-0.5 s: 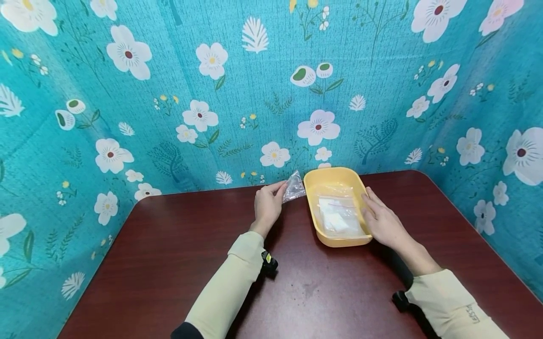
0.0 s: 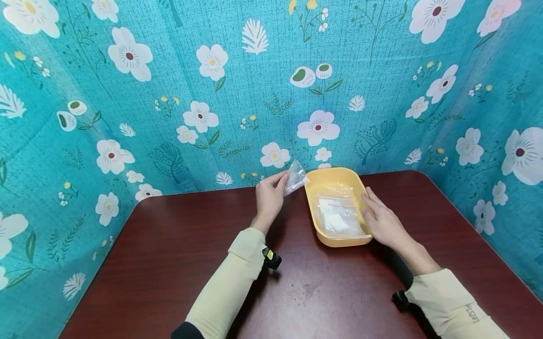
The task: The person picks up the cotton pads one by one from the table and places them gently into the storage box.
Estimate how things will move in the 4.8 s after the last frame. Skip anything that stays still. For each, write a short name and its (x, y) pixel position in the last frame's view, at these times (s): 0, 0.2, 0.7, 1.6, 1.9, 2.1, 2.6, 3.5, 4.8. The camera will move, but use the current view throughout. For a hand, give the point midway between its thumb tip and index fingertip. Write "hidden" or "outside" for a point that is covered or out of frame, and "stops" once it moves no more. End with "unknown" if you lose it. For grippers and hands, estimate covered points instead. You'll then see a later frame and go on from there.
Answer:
small clear packet of cotton pads: (296, 178) (299, 174) (300, 169) (302, 167) (312, 172) (321, 174) (342, 180) (350, 203) (351, 216)
left hand: (292, 172) (294, 168) (295, 163) (298, 160) (308, 165) (319, 167) (338, 171) (348, 192) (352, 217)

